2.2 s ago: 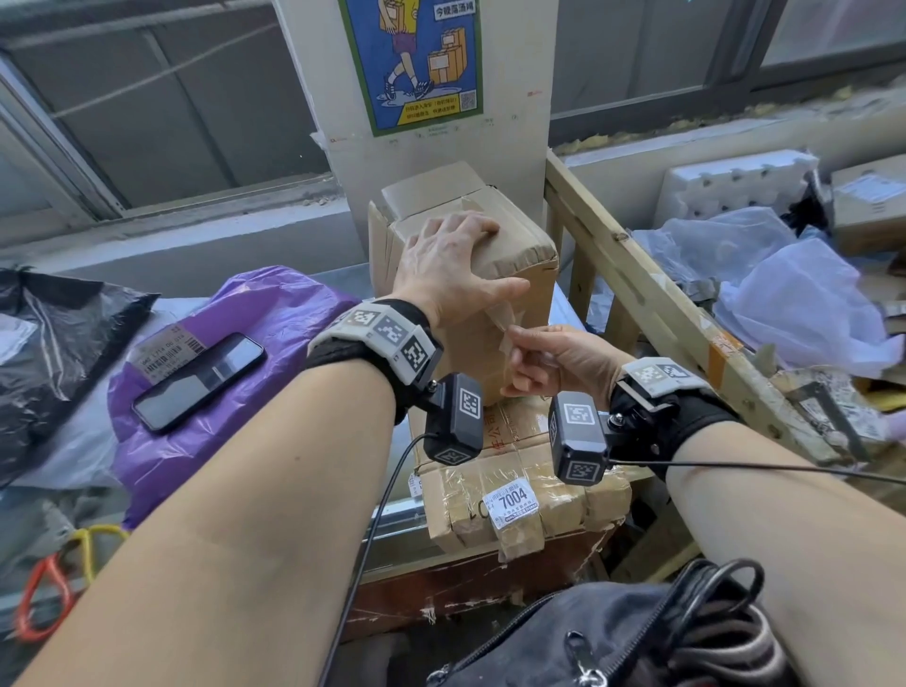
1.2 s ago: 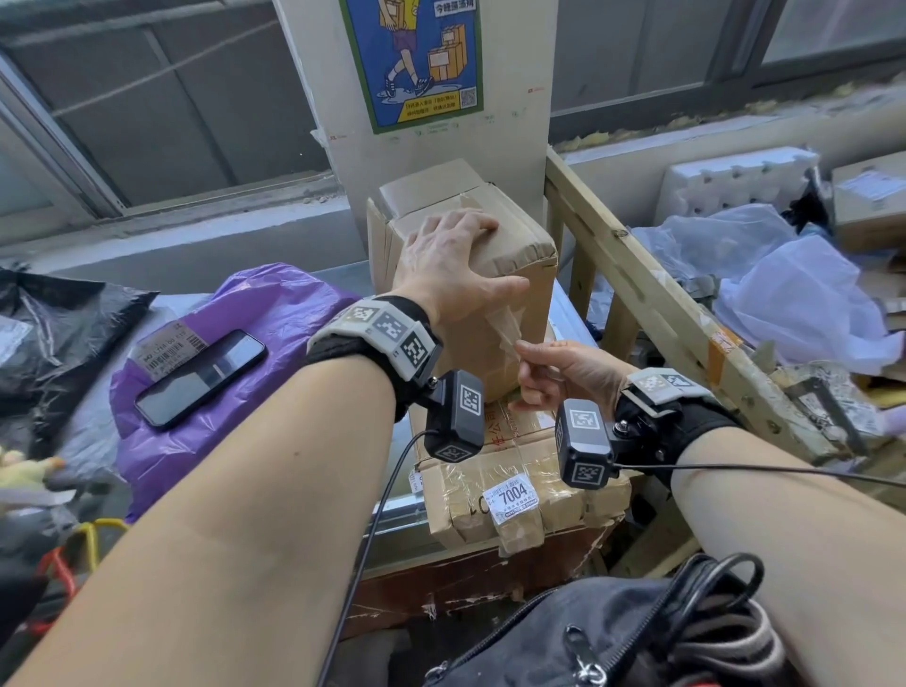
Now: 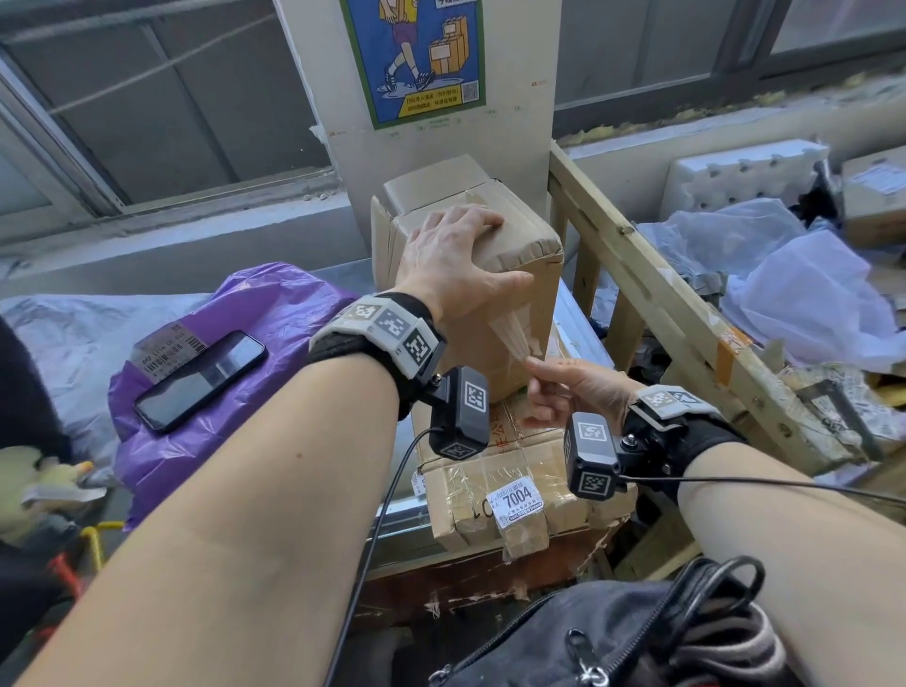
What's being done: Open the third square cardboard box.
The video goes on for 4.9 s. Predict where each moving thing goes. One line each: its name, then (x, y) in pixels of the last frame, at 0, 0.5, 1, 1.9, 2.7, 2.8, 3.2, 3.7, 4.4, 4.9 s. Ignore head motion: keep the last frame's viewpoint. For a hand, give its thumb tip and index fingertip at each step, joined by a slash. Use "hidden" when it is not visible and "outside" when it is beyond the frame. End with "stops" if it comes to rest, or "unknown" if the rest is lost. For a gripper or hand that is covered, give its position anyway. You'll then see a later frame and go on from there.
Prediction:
strip of clear packing tape: (515, 340) (514, 345) (513, 347) (527, 369) (511, 338) (512, 340) (513, 337) (514, 336) (516, 337) (521, 338)
right hand: (523, 362)/(531, 392) (523, 371)/(533, 400) (524, 373)/(534, 404) (575, 365)/(537, 369) (514, 300)/(532, 296) (517, 303)/(532, 301) (518, 315)/(529, 317) (524, 329)/(535, 333) (526, 344)/(537, 351) (531, 355)/(536, 364)

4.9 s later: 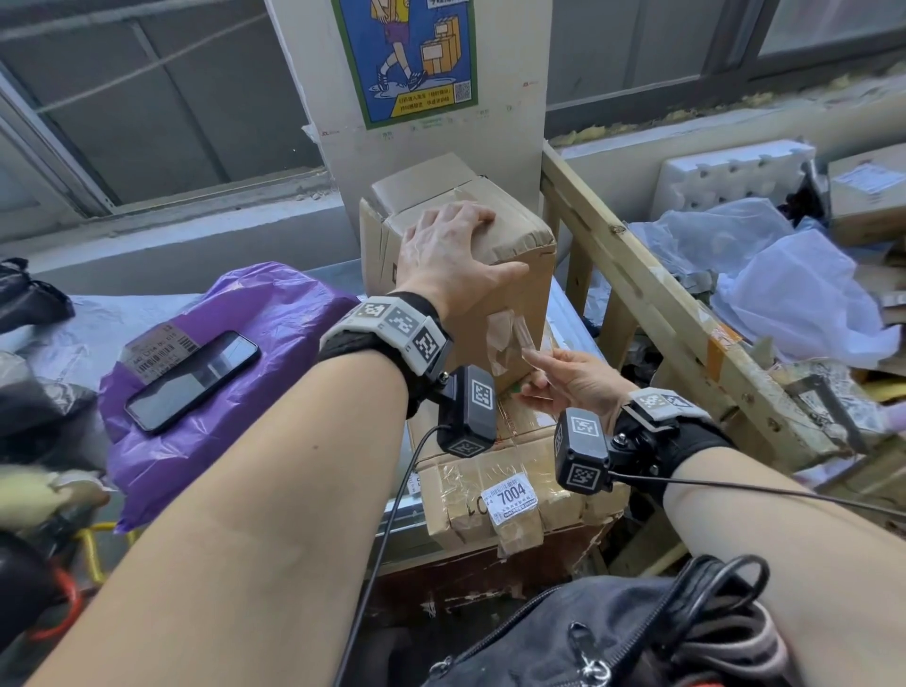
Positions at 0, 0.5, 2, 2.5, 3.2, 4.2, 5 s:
strip of clear packing tape: (514, 336) (519, 333) (516, 331) (510, 335) (514, 350) (515, 361) (524, 356)
right hand: (524, 352)/(529, 362) (542, 342)/(537, 336) (497, 334)/(523, 357) (500, 346)/(519, 365) (508, 367)/(530, 388) (515, 384)/(544, 408) (541, 369)/(544, 385)

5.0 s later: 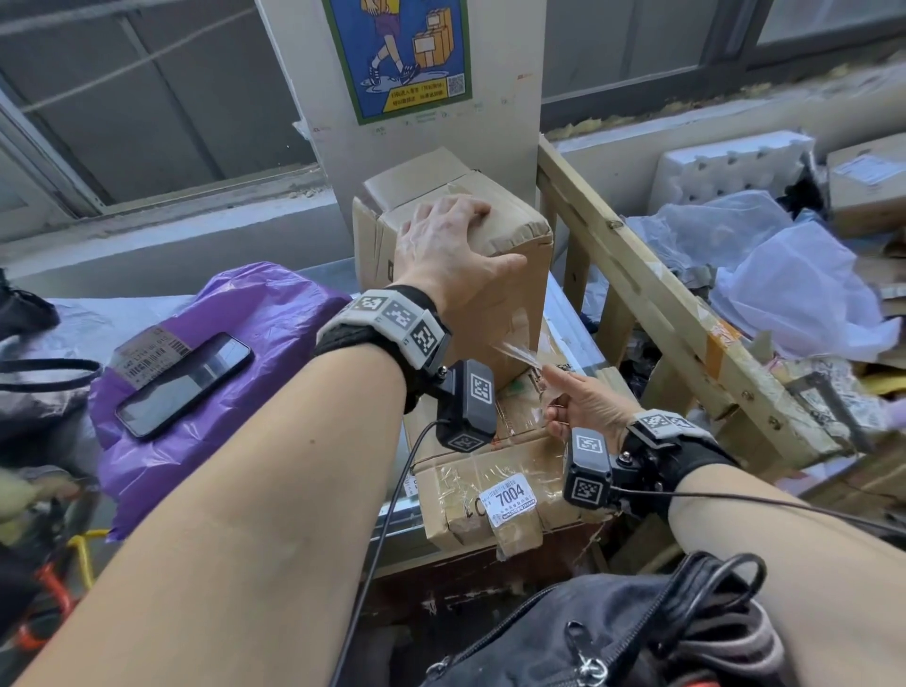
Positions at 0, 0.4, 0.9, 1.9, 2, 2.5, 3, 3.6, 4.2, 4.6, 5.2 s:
strip of clear packing tape: (521, 356) (525, 350) (535, 349) (517, 335) (516, 335) (517, 345) (518, 352) (520, 360) (518, 355) (517, 354) (525, 347)
right hand: (538, 369)/(542, 385) (552, 334)/(556, 361) (578, 346)/(579, 353) (507, 316)/(514, 330) (508, 318)/(517, 334) (512, 339)/(532, 354) (521, 359)/(540, 370) (519, 376)/(547, 383) (525, 346)/(520, 342) (532, 364)/(525, 344) (528, 301)/(506, 337)

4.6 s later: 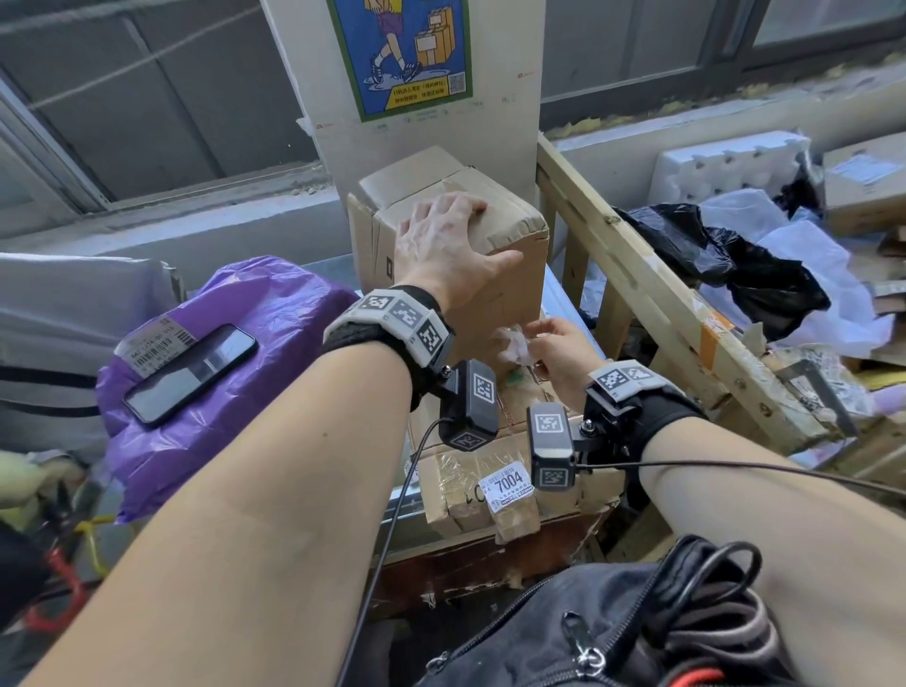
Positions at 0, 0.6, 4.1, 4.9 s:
square brown cardboard box: (453, 266) (454, 266) (457, 262) (429, 221)
strip of clear packing tape: (515, 344) (523, 337) (510, 361) (509, 189)
left hand: (518, 246)/(485, 203) (518, 245)/(485, 202) (519, 242)/(486, 199) (342, 190)/(325, 141)
right hand: (530, 354)/(523, 334) (526, 292)/(504, 328) (524, 387)/(528, 391) (500, 181)/(507, 218)

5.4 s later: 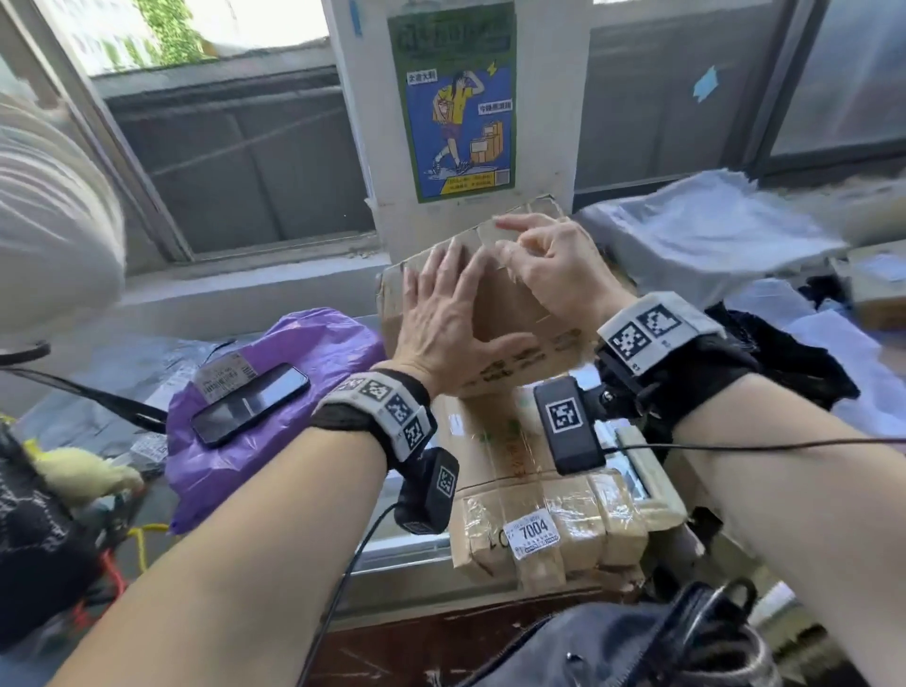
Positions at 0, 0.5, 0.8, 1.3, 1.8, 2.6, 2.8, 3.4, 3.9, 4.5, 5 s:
square brown cardboard box: (484, 305) (484, 374) (486, 387) (490, 398) stops
strip of clear packing tape: (491, 244) (504, 290) (516, 306) (537, 342) (537, 355) (551, 349) (553, 348) (559, 349) (566, 354) (556, 366) (554, 355)
left hand: (528, 333)/(483, 248) (542, 363)/(501, 269) (544, 363)/(516, 301) (547, 410)/(524, 331) (544, 417)/(519, 335) stops
right hand: (500, 242)/(520, 286) (485, 259)/(516, 289) (504, 274)/(530, 298) (530, 310)/(547, 333) (532, 312)/(550, 332) (558, 307)/(569, 327) (565, 307)/(578, 334) (579, 303)/(586, 330) (596, 329)/(594, 270) (526, 360)/(569, 359) (571, 347)/(572, 349)

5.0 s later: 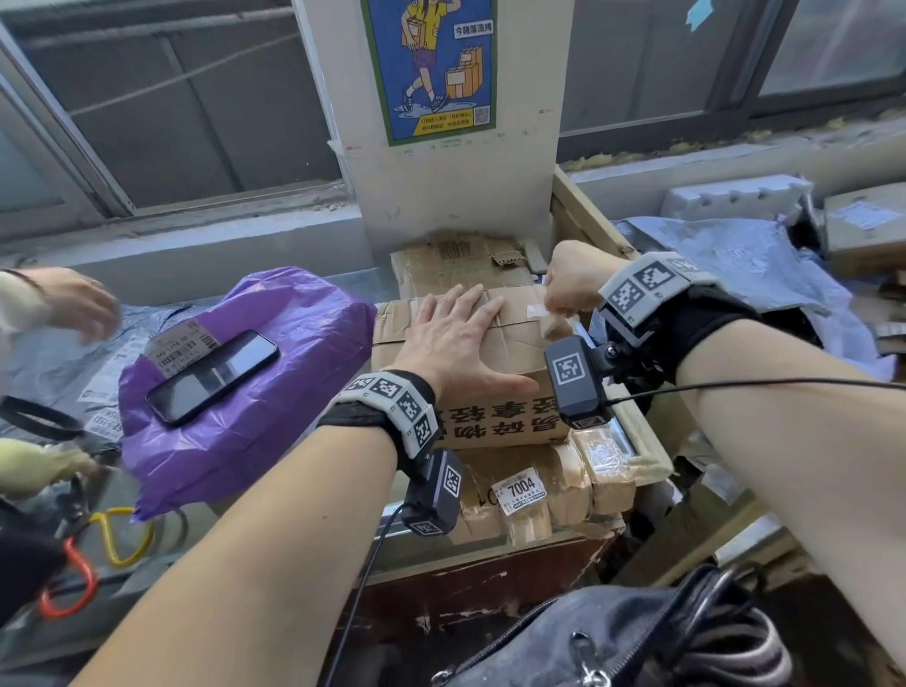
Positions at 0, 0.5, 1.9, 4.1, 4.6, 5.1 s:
strip of clear packing tape: (546, 314) (534, 317) (558, 309) (593, 322) stops
right hand: (564, 305)/(566, 307) (503, 317)/(546, 318) (559, 293)/(571, 299) (628, 377)/(624, 360) unknown

